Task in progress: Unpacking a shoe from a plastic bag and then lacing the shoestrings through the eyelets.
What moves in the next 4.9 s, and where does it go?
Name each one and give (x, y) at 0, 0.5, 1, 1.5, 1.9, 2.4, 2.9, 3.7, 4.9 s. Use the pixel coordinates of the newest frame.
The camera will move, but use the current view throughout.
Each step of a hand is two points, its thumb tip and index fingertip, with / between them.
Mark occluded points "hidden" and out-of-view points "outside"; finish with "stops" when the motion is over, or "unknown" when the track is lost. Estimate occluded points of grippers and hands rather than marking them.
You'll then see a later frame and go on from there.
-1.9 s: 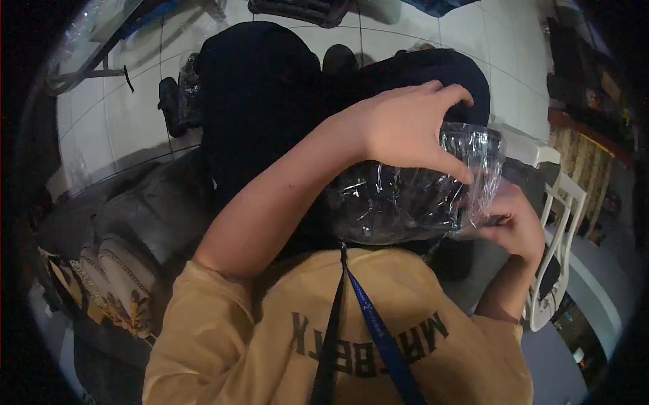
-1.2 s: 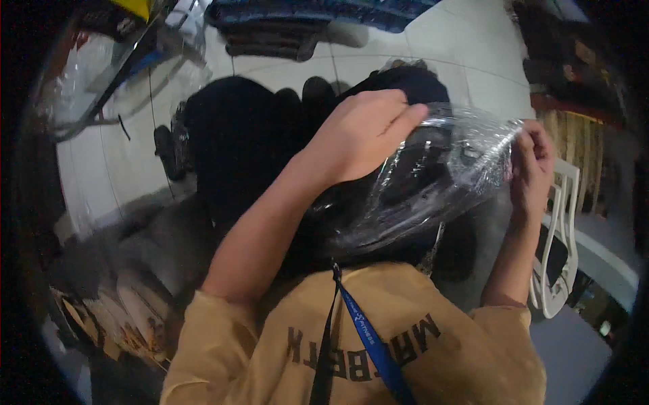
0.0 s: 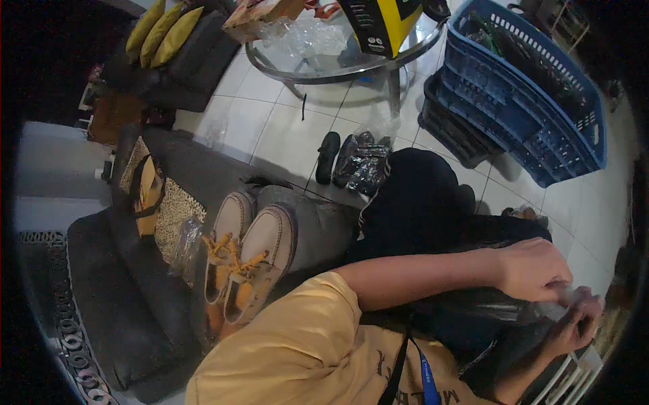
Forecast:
black shoes in a clear plastic bag: (497, 309) (517, 231) (495, 189) (491, 175) (495, 182) (506, 203) (496, 207) (342, 137) (327, 155)
left hand: (551, 305)/(542, 288) (551, 195)/(555, 190) (555, 204)/(563, 195) (559, 175)/(557, 168) (539, 137)/(526, 123) (525, 196)/(522, 168) (501, 179)/(502, 170) (324, 117)/(325, 110) (323, 206)/(316, 202)
right hand: (581, 309)/(589, 295) (527, 231)/(544, 213) (536, 217)/(541, 200) (538, 200)/(540, 184) (520, 167)/(518, 158) (518, 186)/(520, 182) (522, 184)/(524, 178) (508, 222)/(509, 205) (506, 220)/(511, 204)

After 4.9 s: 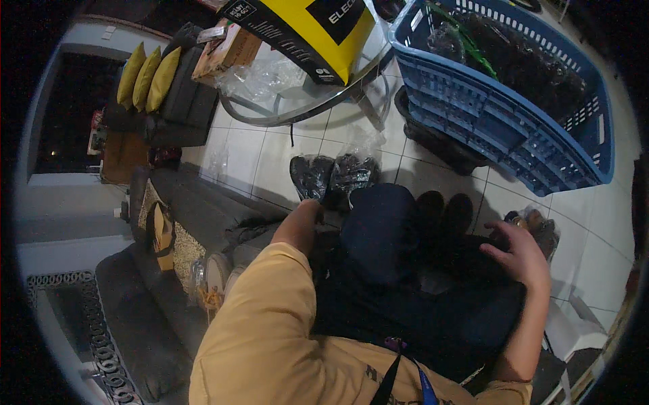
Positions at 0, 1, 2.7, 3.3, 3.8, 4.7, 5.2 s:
dark shoes in a knotted clear plastic bag: hidden hidden (456, 29) (449, 37) (434, 30) (565, 141) (500, 139)
left hand: (321, 226)/(316, 222) (493, 58)/(474, 43) (447, 25)/(442, 3) (433, 41)/(438, 16) (434, 23)/(419, 23) (521, 160)/(502, 76) (500, 129)/(498, 105)
right hand: (484, 248)/(494, 226) (420, 202)/(429, 170) (423, 216)/(426, 196) (424, 221)/(428, 198) (430, 207)/(435, 186) (592, 178)/(574, 140) (538, 157)/(529, 125)

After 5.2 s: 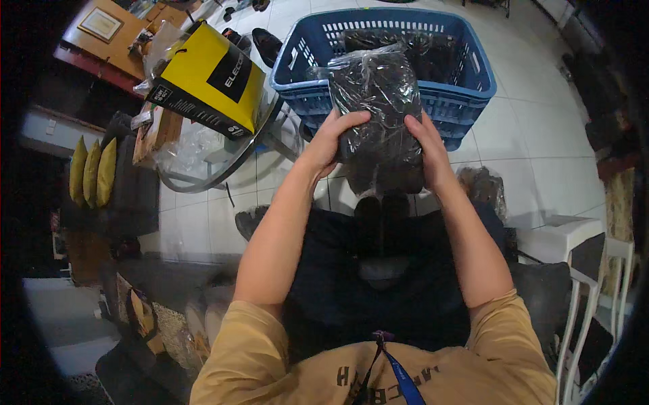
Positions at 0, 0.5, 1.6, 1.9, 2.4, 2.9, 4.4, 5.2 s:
dark shoes in a knotted clear plastic bag: (378, 119) (369, 118) (364, 128) (370, 116) (368, 110) (378, 127) (426, 299) (432, 300)
left hand: (367, 110)/(367, 95) (329, 101)/(354, 93) (308, 109)/(343, 94) (328, 102)/(343, 83) (352, 105)/(335, 83) (354, 137)/(344, 87) (429, 285)/(447, 274) (437, 279)/(450, 274)
right hand: (407, 113)/(399, 96) (401, 111)/(400, 94) (383, 159)/(416, 90) (409, 127)/(405, 96) (411, 119)/(406, 94) (384, 150)/(398, 100) (463, 291)/(463, 280) (468, 286)/(467, 274)

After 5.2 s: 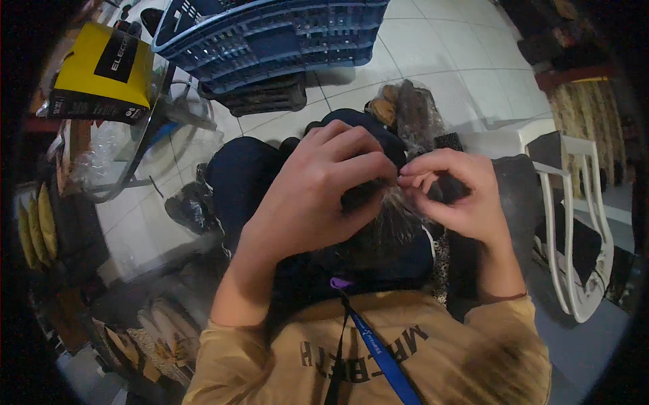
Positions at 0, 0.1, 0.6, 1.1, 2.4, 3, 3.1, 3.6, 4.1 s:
dark shoes in a knotted clear plastic bag: (377, 221) (377, 224) (378, 224) (375, 228) (366, 225) (361, 224) (359, 225) (358, 217) (363, 225)
left hand: (371, 191)/(384, 178) (376, 193)/(386, 178) (379, 200)/(391, 172) (386, 205)/(400, 179) (391, 171)/(386, 160) (383, 159)/(389, 142) (385, 156)/(393, 142) (381, 148)/(395, 124) (381, 179)/(383, 165)
right hand: (414, 191)/(407, 174) (414, 196)/(408, 175) (410, 203)/(413, 177) (420, 204)/(418, 159) (408, 200)/(407, 182) (414, 189)/(417, 174) (415, 186)/(418, 170) (422, 179)/(424, 149) (431, 180)/(426, 166)

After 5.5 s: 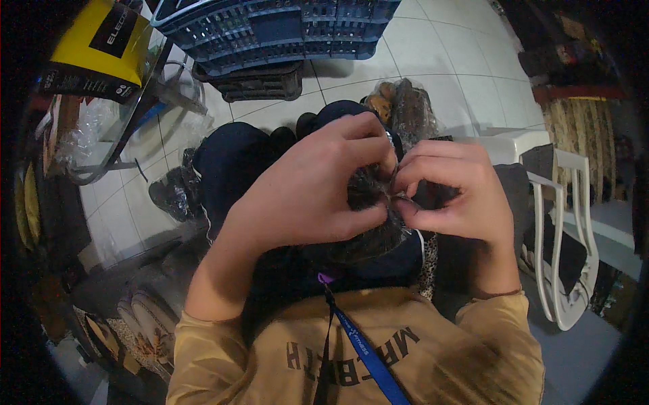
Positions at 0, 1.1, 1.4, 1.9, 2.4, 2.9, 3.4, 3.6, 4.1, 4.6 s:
dark shoes in a knotted clear plastic bag: (360, 221) (354, 223) (354, 226) (353, 231) (349, 221) stops
left hand: (371, 205)/(374, 171) (365, 187)/(369, 161) (370, 197)/(373, 173) (378, 199)/(385, 170) (379, 189)/(380, 175) (379, 175)/(376, 166) (379, 178)/(379, 166) (377, 180)/(381, 161) (371, 179)/(373, 162) (383, 170)/(382, 156)
right hand: (403, 203)/(405, 187) (389, 191)/(392, 177) (394, 199)/(391, 185) (403, 201)/(405, 184) (410, 194)/(409, 181) (410, 189)/(409, 170) (402, 191)/(405, 174) (405, 186)/(407, 169) (407, 187)/(409, 174) (409, 183)/(410, 164)

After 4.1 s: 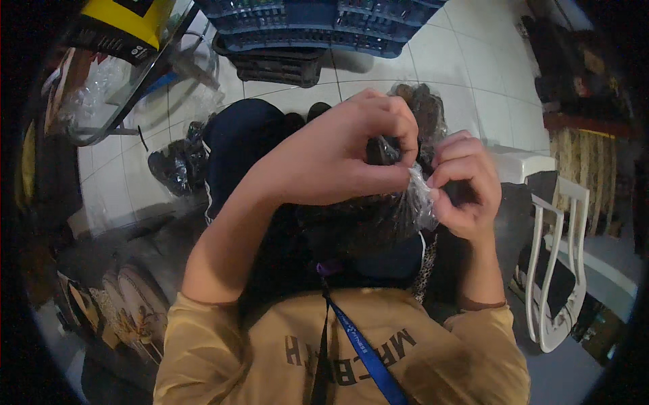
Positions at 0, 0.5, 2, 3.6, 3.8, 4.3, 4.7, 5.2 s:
dark shoes in a knotted clear plastic bag: (365, 208) (366, 211) (364, 209) (368, 212) (364, 215) (357, 211) (350, 212) (351, 208)
left hand: (394, 176)/(399, 160) (407, 169)/(410, 155) (383, 187)/(418, 116) (415, 164)/(408, 137) (414, 165)/(397, 149) (392, 149)/(399, 148) (377, 180)/(388, 165) (381, 172)/(395, 146)
right hand: (425, 190)/(432, 177) (428, 187)/(435, 167) (412, 192)/(421, 120) (479, 202)/(489, 185) (426, 210)/(449, 165) (417, 186)/(424, 170) (405, 198)/(413, 175) (430, 186)/(446, 178)

